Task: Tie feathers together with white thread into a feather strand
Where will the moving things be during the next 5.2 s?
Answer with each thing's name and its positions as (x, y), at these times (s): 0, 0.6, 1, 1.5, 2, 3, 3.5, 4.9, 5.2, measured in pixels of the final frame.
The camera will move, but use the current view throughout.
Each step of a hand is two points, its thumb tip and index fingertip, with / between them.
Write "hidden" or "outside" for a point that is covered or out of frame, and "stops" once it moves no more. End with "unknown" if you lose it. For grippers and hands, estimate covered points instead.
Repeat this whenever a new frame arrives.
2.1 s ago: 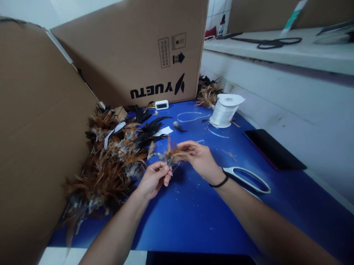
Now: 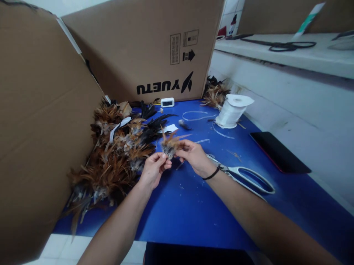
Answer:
brown feather bundle: (169, 145) (164, 140) (155, 136) (152, 135) (145, 137) (144, 135) (147, 135) (174, 143) (175, 143)
small brown-grey feather tuft: (177, 146) (183, 144) (184, 152) (179, 144) (138, 97) hidden hidden hidden hidden
left hand: (169, 154)/(167, 158) (166, 152)/(164, 154) (159, 149)/(158, 151) (155, 147)/(156, 150) (148, 147)/(151, 151) (149, 146)/(150, 150) (151, 146)/(151, 150) (173, 158)/(173, 162) (173, 158)/(174, 162)
right hand: (175, 152)/(174, 146) (178, 147)/(179, 146) (190, 159)/(184, 157) (181, 151)/(183, 152) (136, 102)/(137, 101) (181, 131)/(176, 128) (172, 150)/(169, 149) (182, 152)/(175, 155) (182, 153)/(175, 156)

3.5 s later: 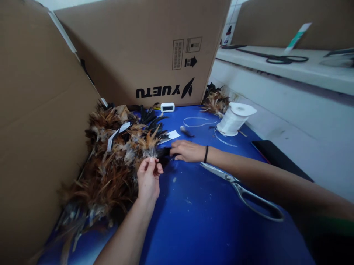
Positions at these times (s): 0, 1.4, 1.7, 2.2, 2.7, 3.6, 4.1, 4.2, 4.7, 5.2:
brown feather bundle: (151, 144) (182, 154) (183, 155) (183, 155) (176, 156) (135, 142) (131, 143) (132, 142) (146, 143) (154, 145)
left hand: (155, 157)/(155, 161) (181, 171)/(180, 174) (181, 171)/(181, 175) (183, 174)/(181, 177) (177, 168)/(175, 172) (144, 155)/(142, 160) (139, 154)/(137, 157) (139, 154)/(137, 156) (152, 155)/(151, 156) (157, 156)/(156, 158)
right hand: (175, 159)/(172, 158) (192, 166)/(184, 168) (192, 167)/(184, 169) (189, 172)/(183, 172) (213, 155)/(208, 151) (172, 165)/(169, 164) (164, 151)/(162, 151) (158, 159)/(160, 161) (164, 156)/(165, 158) (171, 155)/(172, 158)

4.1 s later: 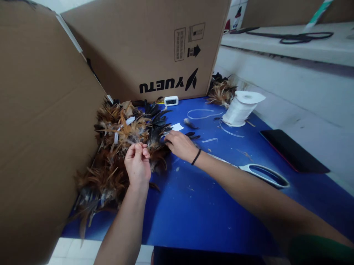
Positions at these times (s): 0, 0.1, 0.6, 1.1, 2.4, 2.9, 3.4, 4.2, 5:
brown feather bundle: (134, 132) (135, 132) (149, 134) (157, 136) (168, 139) (162, 137) (165, 138) (209, 186) (216, 204)
thin dark-tipped feather: hidden hidden hidden (172, 149) (188, 144) (193, 136) (180, 155) hidden hidden
left hand: (142, 143)/(140, 146) (142, 143)/(141, 145) (155, 145)/(155, 146) (159, 146)/(159, 148) (169, 150)/(166, 152) (165, 148)/(162, 150) (165, 151)/(163, 155) (190, 182)/(191, 183) (196, 197)/(202, 197)
right hand: (167, 142)/(165, 142) (161, 149)/(164, 151) (167, 146)/(168, 149) (174, 146)/(175, 148) (191, 142)/(195, 143) (196, 137)/(201, 140) (183, 153)/(187, 155) (163, 150)/(162, 151) (161, 162)/(161, 164)

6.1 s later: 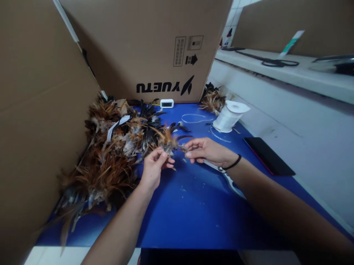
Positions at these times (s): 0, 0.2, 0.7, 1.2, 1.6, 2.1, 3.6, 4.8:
brown feather bundle: (168, 141) (170, 143) (166, 141) (177, 148) (178, 150) (181, 153) (179, 149) (137, 131)
left hand: (168, 152)/(165, 154) (171, 153)/(169, 157) (166, 152)/(166, 154) (178, 159)/(176, 162) (179, 159)/(177, 164) (183, 161)/(180, 167) (179, 160)/(177, 164) (144, 143)/(141, 148)
right hand: (186, 157)/(185, 151) (185, 159)/(184, 153) (192, 156)/(190, 154) (182, 158)/(180, 162) (188, 157)/(188, 160) (189, 158)/(188, 162) (204, 145)/(203, 145) (171, 166)/(171, 169)

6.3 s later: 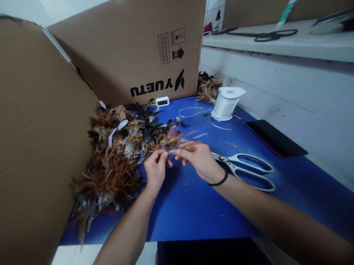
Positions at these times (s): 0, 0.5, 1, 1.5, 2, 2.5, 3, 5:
brown feather bundle: (172, 141) (176, 145) (175, 146) (171, 141) (178, 144) (178, 145) (175, 147) (197, 158)
left hand: (167, 152)/(169, 155) (169, 153)/(171, 156) (169, 155)/(170, 160) (168, 151)/(169, 156) (172, 154)/(173, 158) (171, 155)/(172, 158) (176, 159)/(175, 164) (177, 168)/(183, 171)
right hand: (175, 150)/(176, 149) (187, 151)/(185, 134) (172, 172)/(162, 152) (174, 166)/(170, 166) (177, 152)/(181, 159) (177, 155)/(180, 162) (174, 159)/(176, 162) unknown

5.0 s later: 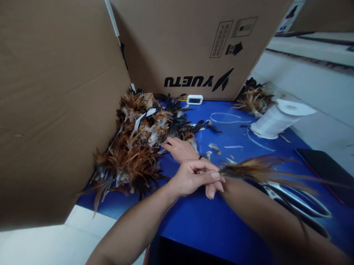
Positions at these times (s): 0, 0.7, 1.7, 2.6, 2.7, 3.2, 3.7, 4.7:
brown feather bundle: (252, 170) (175, 121) (208, 137) (238, 182) (236, 181) (236, 182) (235, 181) (222, 156)
dark curved feather: hidden (193, 132) (227, 154) hidden hidden hidden hidden hidden
left hand: (220, 173)/(222, 179) (182, 140)/(181, 143) (199, 151)/(197, 155) (214, 170)/(214, 177) (214, 170)/(214, 178) (215, 172)/(213, 179) (217, 171)/(214, 179) (215, 168)/(211, 175)

